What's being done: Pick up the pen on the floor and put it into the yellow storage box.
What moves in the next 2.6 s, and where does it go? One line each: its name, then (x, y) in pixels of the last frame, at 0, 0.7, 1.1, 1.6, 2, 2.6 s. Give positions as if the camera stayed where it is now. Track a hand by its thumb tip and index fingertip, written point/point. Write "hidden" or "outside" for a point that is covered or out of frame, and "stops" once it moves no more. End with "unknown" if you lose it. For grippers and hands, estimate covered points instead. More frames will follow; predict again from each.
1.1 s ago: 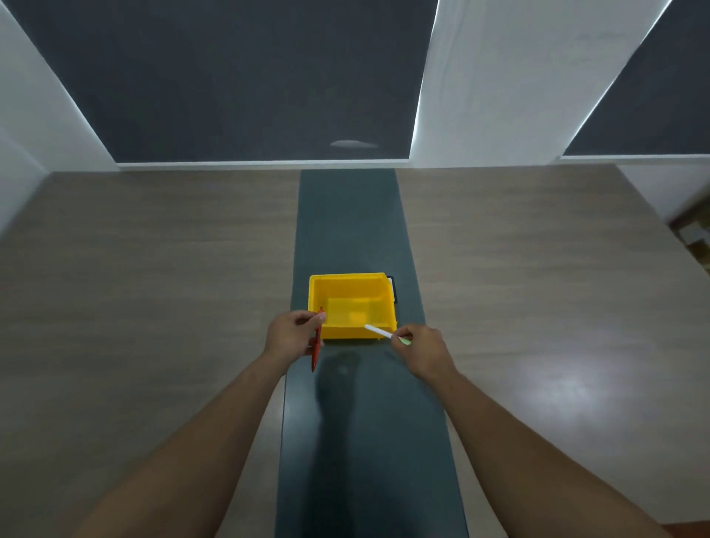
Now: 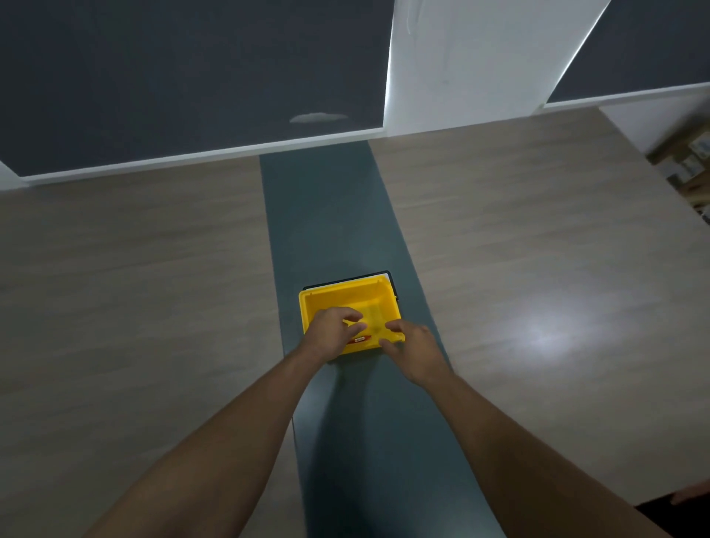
left hand: (365, 322)/(360, 315) (500, 491)/(486, 465) outside outside outside unknown
right hand: (379, 339)/(386, 325) (527, 522)/(534, 495) outside outside unknown

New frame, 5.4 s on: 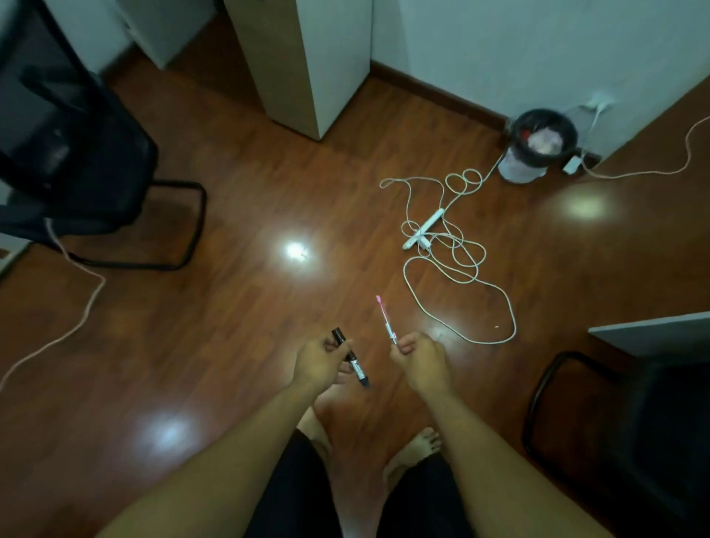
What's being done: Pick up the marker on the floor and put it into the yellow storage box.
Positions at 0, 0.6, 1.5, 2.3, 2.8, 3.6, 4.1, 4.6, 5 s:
black marker with white label: (351, 357) (213, 431) outside outside hidden hidden hidden hidden hidden
pink-capped white pen: (387, 322) (262, 345) outside outside outside hidden hidden hidden hidden
left hand: (352, 343)/(342, 352) (195, 418)/(188, 445) outside unknown
right hand: (390, 350)/(396, 349) (271, 398)/(278, 394) outside outside unknown

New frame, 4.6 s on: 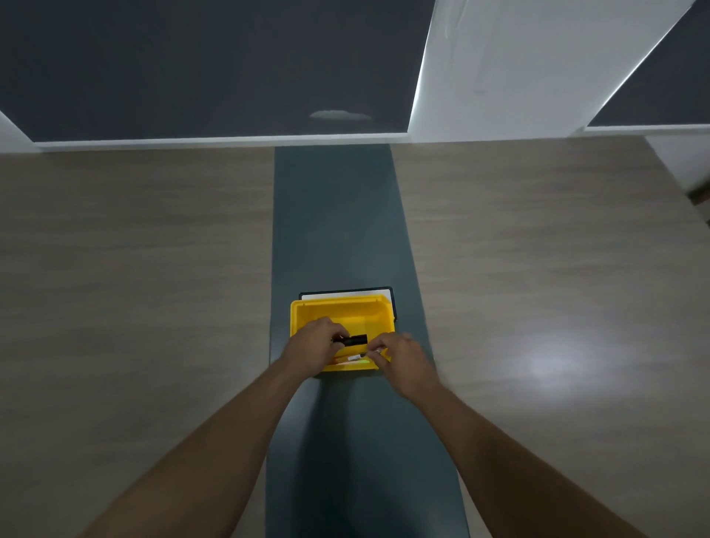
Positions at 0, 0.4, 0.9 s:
left hand: (344, 341)/(348, 332) (338, 341)/(341, 331) (312, 391)/(322, 375)
right hand: (370, 352)/(369, 349) (374, 353)/(373, 343) (389, 395)/(386, 385)

